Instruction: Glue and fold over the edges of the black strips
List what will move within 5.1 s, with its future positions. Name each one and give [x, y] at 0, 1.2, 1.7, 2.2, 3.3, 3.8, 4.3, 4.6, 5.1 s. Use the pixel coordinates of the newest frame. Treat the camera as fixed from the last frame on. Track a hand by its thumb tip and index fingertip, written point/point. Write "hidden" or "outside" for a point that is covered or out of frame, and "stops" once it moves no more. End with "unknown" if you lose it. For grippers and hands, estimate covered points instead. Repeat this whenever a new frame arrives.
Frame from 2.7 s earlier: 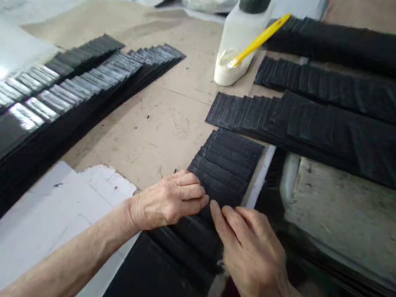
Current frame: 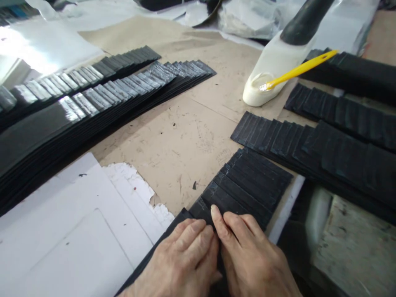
black strip: [218, 236] [210, 231] [214, 235] [226, 239] [225, 235] stops
black strip: [228, 210] [228, 210] [228, 210] [228, 210] [228, 218] [227, 219] [225, 221] [225, 221] [220, 213]
left hand: [219, 265]/[221, 238] [208, 250]/[207, 223] [205, 253]/[209, 225] [207, 251]/[216, 219] [220, 202]/[240, 216] [225, 212]/[243, 218] [226, 211]/[244, 217] [226, 211]/[245, 218] [212, 200]/[231, 208]
right hand: [228, 238]/[215, 208] [222, 231]/[202, 199] [231, 245]/[219, 213] unknown

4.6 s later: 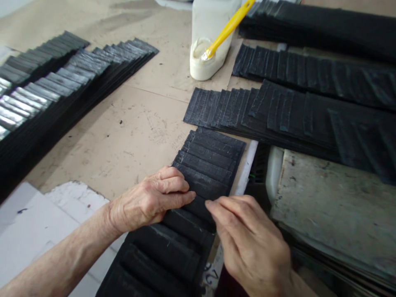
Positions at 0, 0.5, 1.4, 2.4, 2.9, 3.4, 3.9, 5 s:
black strip: [197, 204] [190, 198] [192, 199] [191, 202] [188, 204] [193, 200] [199, 199] [191, 203]
left hand: [178, 199]/[200, 199] [164, 192]/[185, 193] [167, 223]/[181, 209] [165, 226]/[179, 207] [162, 225]/[173, 197] [169, 214]/[175, 185] [166, 213]/[171, 185] [186, 181]/[203, 182]
right hand: [224, 215]/[209, 206] [205, 209]/[190, 195] [186, 201]/[167, 183] [183, 200]/[166, 180] [188, 200]/[171, 177] [203, 216]/[188, 198] [234, 213]/[227, 195] [217, 196]/[206, 184]

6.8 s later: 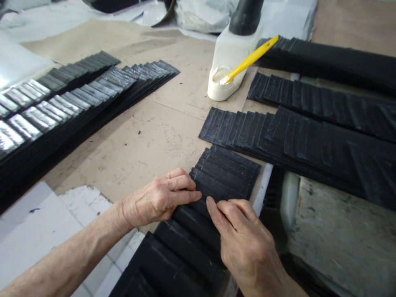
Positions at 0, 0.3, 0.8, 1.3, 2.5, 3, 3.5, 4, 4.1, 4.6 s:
black strip: [204, 203] [204, 203] [205, 198] [205, 198] [210, 205] [206, 213] stops
black strip: [215, 188] [215, 188] [215, 188] [215, 188] [215, 188] [215, 188] [219, 187] [219, 193] [218, 194] [219, 198]
left hand: [182, 196]/[203, 197] [186, 202]/[203, 200] [179, 188]/[187, 185] [177, 190]/[171, 185] [175, 207]/[196, 195] [192, 188]/[202, 179] [204, 188]/[213, 181] [210, 184]/[219, 189] [207, 185]/[218, 191] [203, 190]/[219, 191]
right hand: [219, 213]/[207, 200] [216, 212]/[200, 199] [208, 205]/[193, 191] [205, 204]/[185, 185] [241, 233]/[221, 210] [238, 202]/[231, 188] [231, 195]/[231, 195] [233, 197]/[223, 191] [235, 201]/[221, 192] [240, 213]/[226, 199]

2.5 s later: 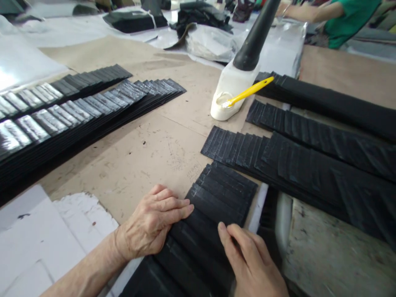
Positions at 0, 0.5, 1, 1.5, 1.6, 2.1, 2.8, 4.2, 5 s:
black strip: [206, 221] [202, 229] stops
black strip: [215, 205] [215, 205] [218, 203] [218, 209] [218, 210] [218, 214] [216, 212] [202, 204] [199, 203]
left hand: [176, 221]/[196, 211] [194, 203]/[203, 194] [203, 203]/[213, 197] [210, 200]/[218, 205] [207, 201]/[217, 207] [203, 206]/[218, 207] [201, 205]/[219, 210] [177, 197]/[188, 195] [183, 199]/[183, 195]
right hand: [238, 253]/[219, 227] [237, 220]/[230, 205] [229, 212]/[229, 213] [231, 215]/[222, 207] [233, 219]/[221, 209] [237, 231]/[225, 216] [235, 222]/[221, 210] [214, 214]/[198, 192] [208, 216]/[193, 188]

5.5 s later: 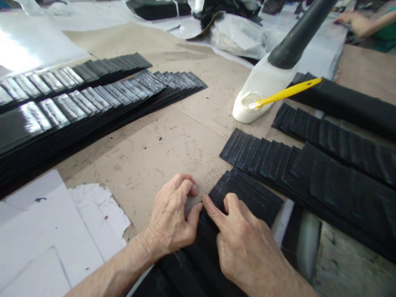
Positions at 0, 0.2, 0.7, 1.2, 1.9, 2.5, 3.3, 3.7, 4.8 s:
black strip: [217, 215] [218, 215] [228, 222] [222, 226] stops
black strip: [234, 198] [234, 198] [234, 198] [236, 205] [237, 211] [236, 216] [234, 214] [234, 212] [229, 205]
left hand: [195, 205]/[196, 197] [198, 211]/[217, 202] [193, 216]/[224, 213] [241, 208]/[250, 202] [233, 201]/[247, 211] [238, 214]/[246, 212] [229, 206]/[245, 210] [221, 199]/[239, 203] [203, 202]/[216, 205]
right hand: [227, 228]/[205, 196] [232, 230]/[218, 203] [287, 289]/[259, 254] [254, 220]/[256, 215] [270, 233]/[253, 217] [260, 233]/[255, 218] [256, 225]/[245, 211] [257, 224]/[240, 201] [250, 219]/[221, 187]

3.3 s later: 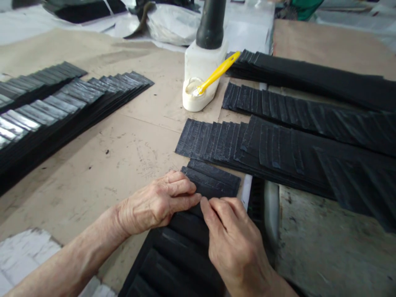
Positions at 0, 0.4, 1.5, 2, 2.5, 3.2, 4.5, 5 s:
black strip: [200, 205] [200, 203] [195, 198] [197, 199] [203, 200] [181, 250] stops
black strip: [209, 184] [209, 184] [209, 184] [209, 184] [209, 184] [188, 213] [193, 224] [197, 227]
left hand: [182, 202]/[202, 200] [173, 197]/[194, 195] [156, 207]/[173, 205] [163, 205]/[179, 192] [172, 204]/[188, 191] [146, 240]/[165, 234] [173, 224]/[189, 218] [169, 222]/[188, 216]
right hand: [209, 213]/[200, 201] [211, 211]/[195, 193] [208, 207]/[178, 183] [208, 209]/[179, 182] [252, 226]/[234, 214] [196, 222]/[191, 208] [200, 232]/[189, 219] [223, 246]/[207, 232]

